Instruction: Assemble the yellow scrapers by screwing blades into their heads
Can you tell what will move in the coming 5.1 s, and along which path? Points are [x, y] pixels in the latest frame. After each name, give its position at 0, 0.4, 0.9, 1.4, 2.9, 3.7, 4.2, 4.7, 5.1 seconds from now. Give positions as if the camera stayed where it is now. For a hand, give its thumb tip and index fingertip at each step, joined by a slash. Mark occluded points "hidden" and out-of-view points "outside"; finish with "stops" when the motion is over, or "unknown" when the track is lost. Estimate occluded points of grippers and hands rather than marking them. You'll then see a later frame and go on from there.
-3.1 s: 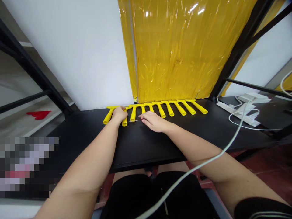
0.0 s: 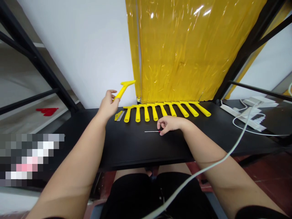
yellow scraper body: [122, 91] [162, 108] [171, 104] [172, 104] [131, 111] [138, 116] [138, 117] [138, 115] [136, 112]
metal scraper blade: [120, 116] [120, 116] [121, 116] [112, 127] [144, 134] [144, 134] [146, 134] [145, 142] [149, 130]
yellow clamp plate: [118, 116] [118, 116] [120, 113] [111, 125] [144, 130] [144, 130] [150, 129] stops
left hand: [119, 100]/[117, 93] [158, 116]/[157, 109] [120, 117]/[118, 115] [112, 128]/[110, 127] [137, 106]/[136, 107] [144, 124]/[140, 119] [145, 126]/[140, 121] [144, 118]/[138, 118] [140, 115]/[136, 116]
right hand: [160, 135]/[160, 130] [158, 105]/[159, 108] [167, 100]/[169, 103] [168, 101]/[170, 103] [162, 135]/[161, 132] [155, 130]/[153, 130] [154, 133]/[150, 132] [149, 142]/[146, 141] [150, 133]/[150, 128]

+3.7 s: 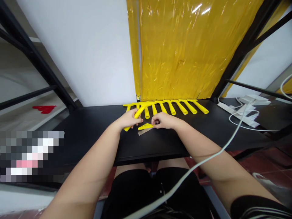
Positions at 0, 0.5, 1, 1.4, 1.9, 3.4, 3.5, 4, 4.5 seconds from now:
metal scraper blade: [145, 131] [146, 131] [146, 139] [150, 127] [162, 105] [162, 106] [163, 105] [161, 107] [158, 109]
yellow clamp plate: [145, 127] [150, 126] stops
left hand: [144, 121]/[140, 117] [145, 123]/[141, 118] [144, 115]/[139, 116] [141, 113]/[137, 113] [144, 118]/[139, 117] [143, 112]/[140, 116] [143, 112]/[140, 115] [143, 117]/[145, 110] [144, 118]/[146, 112]
right hand: [155, 127]/[153, 127] [154, 130]/[150, 129] [149, 138]/[146, 137] [151, 129]/[150, 124] [159, 104]/[162, 102] [160, 106]/[162, 104] [160, 105]/[163, 103] [158, 106]/[160, 104] [156, 109]/[159, 106]

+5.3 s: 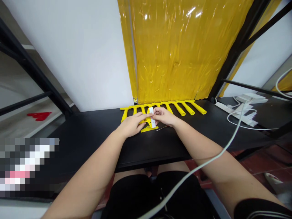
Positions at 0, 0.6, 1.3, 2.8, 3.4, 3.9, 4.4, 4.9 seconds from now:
yellow scraper body: [141, 121] [134, 116] [134, 117] [140, 119] [141, 120] [136, 117] [136, 118] [140, 121]
metal scraper blade: [152, 117] [142, 112] [142, 112] [151, 116] [152, 116] [148, 113] [147, 113] [153, 119]
yellow clamp plate: [149, 129] [148, 130] [152, 121] [149, 116] [149, 116] [145, 113] [144, 113] [150, 119]
small silver screw: hidden hidden [157, 133] [157, 133] [157, 133] [157, 132] [157, 129] [152, 114]
left hand: [144, 123]/[152, 114] [137, 118]/[142, 110] [138, 118]/[141, 111] [144, 121]/[148, 115] [145, 122]/[148, 118] [141, 119]/[144, 115] [140, 119]/[143, 115] [145, 123]/[148, 120]
right hand: [149, 118]/[153, 116] [153, 133]/[151, 129] [157, 122]/[155, 121] [149, 117]/[153, 115] [148, 119]/[153, 117] [158, 132]/[157, 130] [158, 134]/[157, 134] [150, 115]/[153, 114]

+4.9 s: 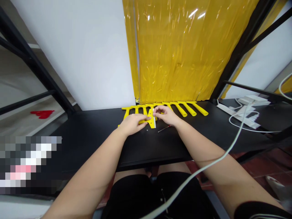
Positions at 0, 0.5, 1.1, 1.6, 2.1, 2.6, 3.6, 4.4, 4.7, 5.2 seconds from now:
yellow scraper body: [142, 121] [143, 123] [144, 122] [137, 117] [136, 118] [141, 121] [145, 122] [145, 122] [143, 121] [134, 114]
metal scraper blade: [155, 119] [157, 120] [157, 118] [149, 112] [147, 113] [153, 118] [159, 119] [160, 119] [156, 115] [144, 108]
yellow clamp plate: [151, 119] [154, 121] [154, 119] [146, 112] [144, 114] [150, 118] [155, 119] [156, 120] [154, 116] [141, 109]
small silver screw: [154, 114] [154, 115] [154, 114] [154, 132] [158, 136] [155, 122] [155, 115] [155, 114] [153, 112] hidden
left hand: [147, 123]/[150, 120] [149, 124]/[153, 122] [150, 123]/[152, 120] [142, 118]/[144, 115] [141, 119]/[143, 116] [146, 123]/[149, 120] [151, 124]/[154, 121] [152, 123]/[156, 120] [150, 121]/[154, 118] [138, 114]/[141, 110]
right hand: [152, 115]/[154, 114] [151, 115]/[157, 111] [151, 115]/[155, 111] [152, 117]/[154, 116] [162, 142]/[160, 139] [156, 127]/[156, 126] [153, 115]/[157, 110] [154, 115]/[156, 110] [155, 112]/[158, 109] [149, 132]/[146, 132]

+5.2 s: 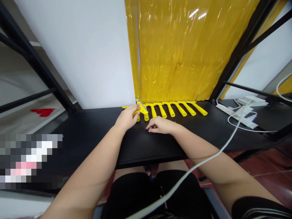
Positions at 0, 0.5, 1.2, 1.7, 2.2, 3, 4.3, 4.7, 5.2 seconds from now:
yellow scraper body: [135, 113] [136, 114] [140, 114] [141, 115] [141, 117] [132, 116] [136, 120] [138, 122] [135, 121]
metal scraper blade: [144, 107] [146, 108] [153, 108] [154, 109] [154, 111] [137, 97] [146, 104] [149, 108] [146, 104]
yellow clamp plate: [142, 108] [144, 109] [151, 109] [151, 111] [152, 112] [137, 100] [145, 108] [148, 111] [144, 107]
small silver screw: hidden hidden hidden hidden hidden [132, 99] [142, 105] [145, 109] [141, 105]
small silver screw: [147, 129] [149, 127] [154, 113] [155, 112] [155, 112] [141, 101] [150, 111] stops
left hand: [139, 113]/[141, 109] [140, 114]/[143, 110] [147, 116]/[151, 112] [147, 116]/[151, 112] [147, 118]/[152, 116] [137, 105]/[132, 103] [144, 112]/[140, 109] [147, 115]/[142, 112] [145, 112]/[139, 109]
right hand: [150, 131]/[147, 131] [152, 130]/[150, 132] [152, 116]/[156, 112] [153, 113]/[155, 110] [153, 111]/[155, 111] [153, 124]/[152, 126] [153, 111]/[153, 110] [152, 115]/[155, 111] [161, 120]/[162, 116]

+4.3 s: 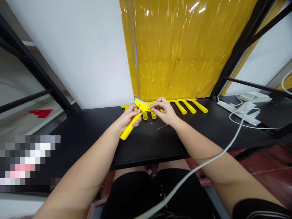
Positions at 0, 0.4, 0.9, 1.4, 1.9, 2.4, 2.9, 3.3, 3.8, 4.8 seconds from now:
small screwdriver: [166, 125] [166, 125] [166, 125] [160, 115] [157, 108] stops
metal scraper blade: [144, 103] [147, 106] [143, 103] [140, 101] [138, 101] [139, 101] [140, 101] [140, 100] stops
yellow clamp plate: [143, 106] [145, 109] [142, 106] [138, 104] [137, 104] [137, 103] [139, 104] stops
small silver screw: [147, 109] [146, 109] [145, 109] [142, 107] [139, 105] [140, 106] hidden hidden hidden hidden
left hand: [142, 111]/[138, 108] [145, 114]/[140, 111] [143, 111]/[136, 108] [139, 109]/[133, 107] [138, 108]/[132, 106] [138, 108]/[132, 106] [141, 110]/[134, 109] [141, 110]/[134, 108] stops
right hand: [151, 109]/[151, 109] [150, 114]/[153, 110] [160, 118]/[161, 115] [163, 118]/[163, 117] [159, 110]/[161, 109] [159, 110]/[160, 110] unknown

